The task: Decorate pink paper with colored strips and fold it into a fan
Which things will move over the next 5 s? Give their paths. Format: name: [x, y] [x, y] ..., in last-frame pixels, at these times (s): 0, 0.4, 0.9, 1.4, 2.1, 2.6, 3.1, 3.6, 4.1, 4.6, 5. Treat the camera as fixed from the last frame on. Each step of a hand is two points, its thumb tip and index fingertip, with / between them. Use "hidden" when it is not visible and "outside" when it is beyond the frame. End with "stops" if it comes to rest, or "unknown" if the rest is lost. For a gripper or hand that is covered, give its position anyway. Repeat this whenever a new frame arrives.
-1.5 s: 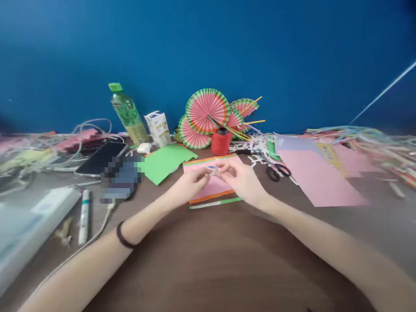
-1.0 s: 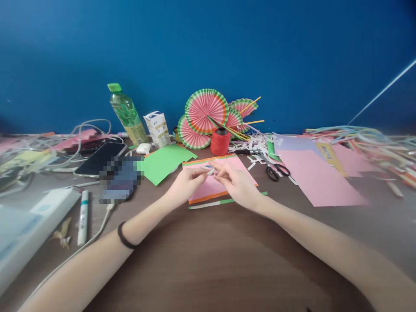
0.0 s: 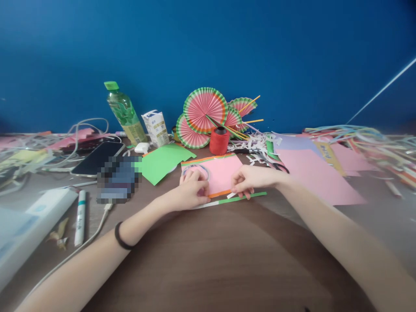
green paper strip: [226, 201] [209, 203] [209, 206] stops
short white tape piece: [231, 195] [230, 196] [229, 198] [228, 199] [228, 199] [230, 198] [220, 202] stops
long white tape backing strip: [209, 205] [192, 211] [188, 213] stops
left hand: [210, 199]/[205, 197] [203, 205]/[201, 199] [208, 206]/[206, 201] [208, 206]/[206, 201] [208, 206]/[206, 202] [207, 206]/[206, 201] [208, 206]/[205, 201] [209, 206]/[206, 201] [208, 206]/[211, 203] [207, 206]/[218, 204] [207, 206]/[218, 204]
right hand: [232, 194]/[237, 194] [232, 196]/[236, 195] [230, 198]/[234, 198] [230, 198]/[234, 199] [233, 198]/[235, 199] [234, 196]/[236, 197] [224, 201]/[225, 202] [226, 200]/[226, 201] [226, 200]/[227, 201] [223, 200]/[227, 201] [223, 201]/[230, 202]

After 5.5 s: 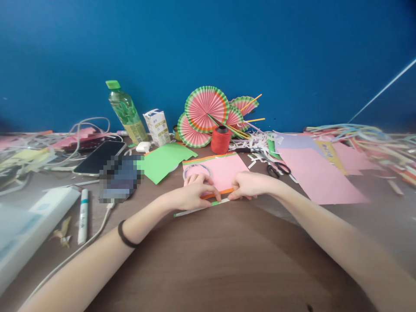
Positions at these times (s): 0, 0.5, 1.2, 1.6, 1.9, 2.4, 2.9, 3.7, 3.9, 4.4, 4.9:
thin roll of double-sided tape: [198, 175] [198, 175] [206, 169] [207, 168] [205, 167] [206, 169] [204, 169] [200, 172] stops
green paper strip: [212, 205] [209, 206] [209, 206] [209, 206] [209, 206] [209, 206] [209, 206] [228, 198] [237, 195] stops
short white tape piece: hidden hidden hidden hidden hidden hidden [215, 173] [241, 194] stops
left hand: [209, 206]/[220, 203] [204, 192]/[206, 184] [212, 179]/[213, 167] [213, 178]/[216, 163] [209, 178]/[216, 169] [209, 175]/[215, 180] [205, 175]/[201, 182] [222, 195]/[233, 189] [228, 208]/[240, 194] stops
right hand: [230, 199]/[241, 198] [235, 197]/[246, 197] [223, 172]/[211, 167] [225, 172]/[213, 161] [224, 172]/[213, 164] [219, 172]/[224, 174] [217, 176]/[221, 179] [242, 189]/[246, 190] [243, 186]/[248, 189] [244, 188]/[252, 191] [245, 187]/[252, 191]

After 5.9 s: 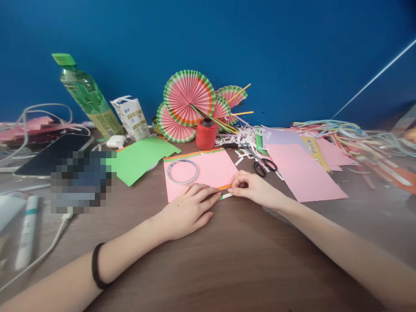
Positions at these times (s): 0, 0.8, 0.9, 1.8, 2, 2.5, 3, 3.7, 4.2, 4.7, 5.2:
green paper strip: [221, 198] [221, 197] [221, 197] [225, 196] [224, 196] [224, 196] [227, 196] [201, 211] [197, 221] [201, 221] [202, 221]
short white tape piece: [227, 195] [226, 196] [226, 195] [226, 195] [226, 195] [226, 195] [229, 195] [216, 200] [221, 192] [227, 184] [232, 177]
left hand: [211, 214]/[223, 197] [211, 214]/[223, 196] [211, 214]/[223, 197] [211, 212]/[228, 199] [211, 213]/[227, 199] [211, 213]/[227, 199] [211, 213]/[226, 199] [214, 196]/[216, 200] [208, 199]/[209, 208] [208, 205]/[210, 214] [209, 198]/[210, 207]
right hand: [229, 190]/[236, 194] [228, 191]/[236, 194] [228, 190]/[236, 195] [229, 190]/[236, 195] [229, 189]/[236, 194] [229, 190]/[238, 192] [236, 186]/[234, 189] [222, 200]/[225, 202] [218, 200]/[218, 205] [220, 205]/[218, 211] [235, 176]/[234, 182]

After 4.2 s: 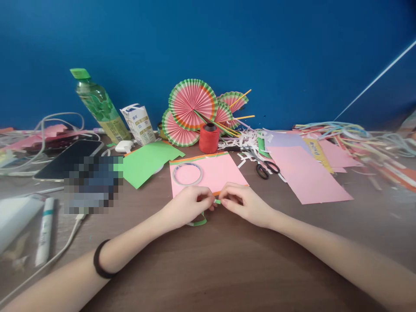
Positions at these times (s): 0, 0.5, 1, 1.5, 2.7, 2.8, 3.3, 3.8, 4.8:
green paper strip: [202, 221] [206, 221] [207, 221] [202, 226] [214, 205] [214, 205] [205, 203] [159, 217] [159, 218]
short white tape piece: [225, 193] [230, 186] [235, 178] [261, 153] hidden hidden hidden hidden hidden
long white tape backing strip: hidden hidden [192, 224] [187, 226] hidden hidden [138, 230] [151, 219] [151, 219]
left hand: [212, 200]/[213, 209] [212, 206]/[214, 214] [213, 199]/[214, 207] [214, 194]/[214, 205] [219, 206]/[218, 214] [216, 207]/[217, 214] [217, 204]/[215, 205] [217, 206]/[219, 212] [213, 206]/[216, 213]
right hand: [222, 201]/[222, 206] [224, 206]/[222, 212] [239, 178]/[237, 183] [264, 152]/[262, 155] [223, 204]/[224, 212] [224, 206]/[223, 212] [224, 206]/[224, 211] [224, 207]/[223, 214] [222, 206]/[224, 215]

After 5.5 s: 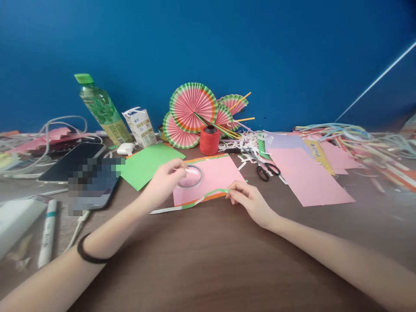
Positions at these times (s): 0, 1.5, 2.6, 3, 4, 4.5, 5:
green paper strip: [192, 204] [214, 202] [221, 201] [220, 196] [211, 210] [219, 210] [219, 210]
long white tape backing strip: [166, 210] [159, 211] [154, 208] [160, 205] [173, 198] [181, 189] [181, 190]
left hand: [184, 172]/[184, 177] [217, 205]/[217, 203] [222, 201]/[221, 210] [213, 196]/[211, 203] [213, 213]/[217, 221] [216, 209]/[219, 217] [216, 209]/[220, 216]
right hand: [230, 192]/[229, 200] [226, 201]/[230, 209] [227, 204]/[225, 210] [232, 198]/[233, 205] [223, 215]/[223, 221] stops

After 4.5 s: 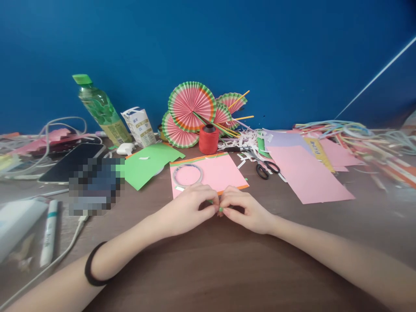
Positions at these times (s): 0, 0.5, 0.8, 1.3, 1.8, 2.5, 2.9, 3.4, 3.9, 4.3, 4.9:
green paper strip: [218, 208] [218, 208] [219, 206] [214, 194] [214, 193] [215, 199] [223, 216] stops
long white tape backing strip: [180, 188] [180, 189] [179, 188] [195, 185] [195, 184] hidden hidden [220, 215] [217, 213] [215, 211] [212, 209]
left hand: [214, 207]/[218, 215] [215, 207]/[218, 214] [211, 204]/[214, 211] [154, 154]/[152, 157] [149, 160]/[148, 163] [202, 192]/[203, 195] [208, 210]/[206, 215] [215, 215]/[216, 224] [213, 212]/[213, 214] [216, 213]/[217, 221] [215, 210]/[218, 219]
right hand: [223, 210]/[223, 219] [223, 211]/[223, 220] [224, 209]/[224, 217] [228, 200]/[231, 210] [229, 199]/[231, 208] [229, 204]/[224, 212] [229, 203]/[222, 218] [221, 219]/[226, 230] [222, 216]/[226, 229] [222, 218]/[228, 231] [224, 216]/[228, 227]

